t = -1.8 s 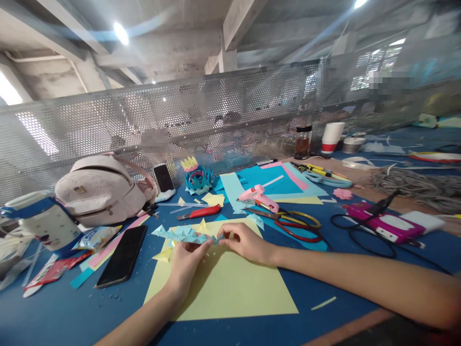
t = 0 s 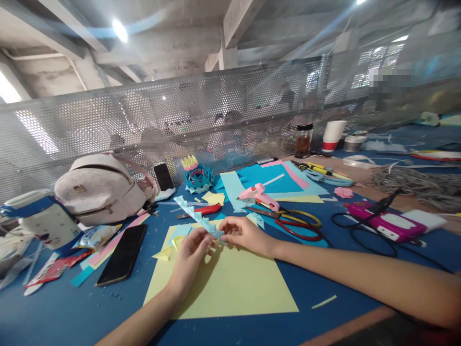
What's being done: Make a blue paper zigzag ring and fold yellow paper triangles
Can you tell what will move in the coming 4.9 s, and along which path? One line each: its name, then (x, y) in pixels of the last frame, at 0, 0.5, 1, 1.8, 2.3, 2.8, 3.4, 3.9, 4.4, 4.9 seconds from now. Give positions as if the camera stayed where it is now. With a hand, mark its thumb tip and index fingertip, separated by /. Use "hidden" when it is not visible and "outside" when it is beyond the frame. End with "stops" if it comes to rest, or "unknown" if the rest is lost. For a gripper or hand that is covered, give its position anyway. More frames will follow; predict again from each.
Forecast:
blue paper zigzag strip: (199, 218) (219, 264) (242, 287) (182, 266) (203, 310) (183, 256) (171, 241) stops
small folded blue paper triangle: hidden hidden hidden hidden hidden (253, 217) (218, 237) (220, 242) stops
left hand: (215, 234)/(214, 237) (220, 245)/(221, 247) (216, 248)/(223, 252) (224, 258)/(226, 260) (234, 288)/(246, 290) (219, 250)/(219, 253) (207, 231)/(202, 234) stops
right hand: (219, 238)/(220, 234) (224, 237)/(219, 236) (222, 236)/(216, 233) (225, 236)/(226, 248) (243, 209)/(240, 213) (260, 215)/(261, 218) (222, 243)/(224, 234) (221, 246)/(226, 241) (222, 251)/(219, 239) (221, 245)/(221, 243)

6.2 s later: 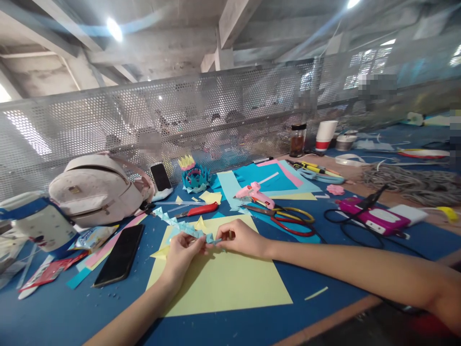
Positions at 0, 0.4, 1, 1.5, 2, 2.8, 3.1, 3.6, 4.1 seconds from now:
blue paper zigzag strip: (183, 228) (188, 224) (174, 226) (175, 226) (173, 230) (169, 241) stops
pink hot glue gun: (255, 194) (255, 194) (255, 194) (255, 194) (254, 193) (233, 205) (230, 210) stops
small folded blue paper triangle: (217, 241) (218, 240) (224, 227) stops
left hand: (211, 233)/(201, 242) (216, 238)/(209, 240) (205, 231)/(203, 232) (205, 231)/(203, 233) (204, 231)/(201, 236) (200, 232)/(193, 240) (203, 235)/(195, 243) stops
right hand: (215, 248)/(219, 246) (216, 247)/(219, 248) (226, 212)/(221, 210) (285, 147)/(278, 135) (259, 196)/(264, 189) (240, 209)/(238, 216) (236, 220)/(238, 223) (238, 214)/(243, 224) (238, 214)/(244, 222)

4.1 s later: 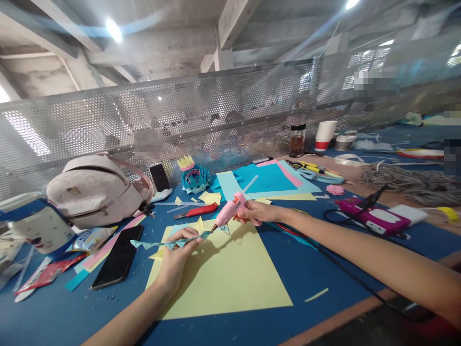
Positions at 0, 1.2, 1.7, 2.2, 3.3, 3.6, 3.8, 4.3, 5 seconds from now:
pink hot glue gun: (230, 210) (241, 187) (249, 190) stops
small folded blue paper triangle: (225, 229) (225, 229) (225, 229) (225, 229) (217, 236) (218, 240) (216, 240) (216, 239) (211, 227)
right hand: (238, 215)/(244, 223) (238, 194)/(240, 196) (245, 198)/(247, 198) (254, 200)/(271, 197) (221, 240)/(222, 233) (221, 245)/(220, 238) (221, 241)/(221, 239) (218, 242)/(217, 238) (212, 228)/(215, 227)

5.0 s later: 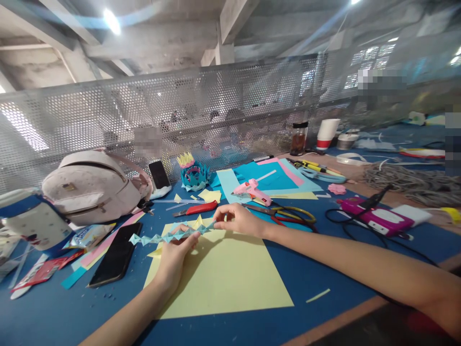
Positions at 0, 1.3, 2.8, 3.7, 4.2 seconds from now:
blue paper zigzag strip: (171, 236) (178, 229) (177, 229) (176, 231) (174, 233)
small folded blue paper triangle: (211, 226) (210, 236) stops
left hand: (200, 230)/(191, 239) (205, 232)/(196, 243) (207, 235)/(197, 243) (208, 234)/(199, 240) (209, 237)/(201, 238)
right hand: (212, 227)/(215, 225) (212, 237)/(217, 235) (211, 237)/(210, 234) (214, 237)/(214, 236) (215, 237)/(214, 237)

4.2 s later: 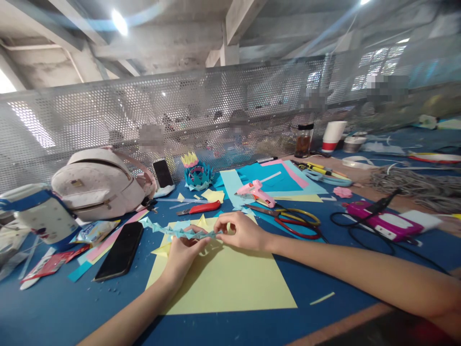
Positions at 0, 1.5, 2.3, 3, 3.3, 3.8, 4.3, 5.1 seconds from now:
blue paper zigzag strip: (179, 232) (189, 285) (183, 287) (169, 244) (171, 239) (173, 237) (179, 229) (181, 227)
left hand: (213, 236)/(205, 237) (205, 245)/(211, 249) (208, 248)/(211, 249) (205, 234)/(202, 239) (209, 234)/(200, 240) (208, 234)/(200, 239) (211, 238)/(205, 242) (214, 240)/(207, 249)
right hand: (218, 237)/(217, 236) (214, 237)/(217, 233) (214, 234)/(219, 231) (214, 240)/(212, 236) (211, 240)/(215, 235) (213, 234)/(217, 240) (210, 242)/(219, 240) (211, 242)/(218, 243)

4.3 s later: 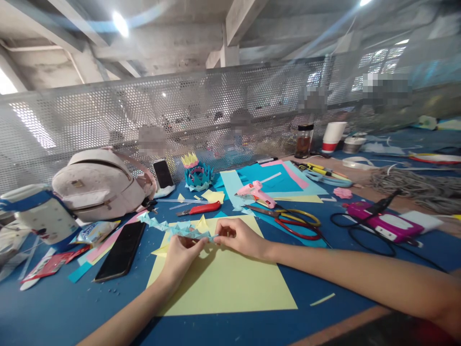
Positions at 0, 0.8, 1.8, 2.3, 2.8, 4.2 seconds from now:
right hand: (210, 242)/(220, 241) (211, 242)/(218, 243) (213, 243)/(217, 243) (213, 244)/(221, 246) (212, 240)/(222, 243) (232, 207)/(232, 205)

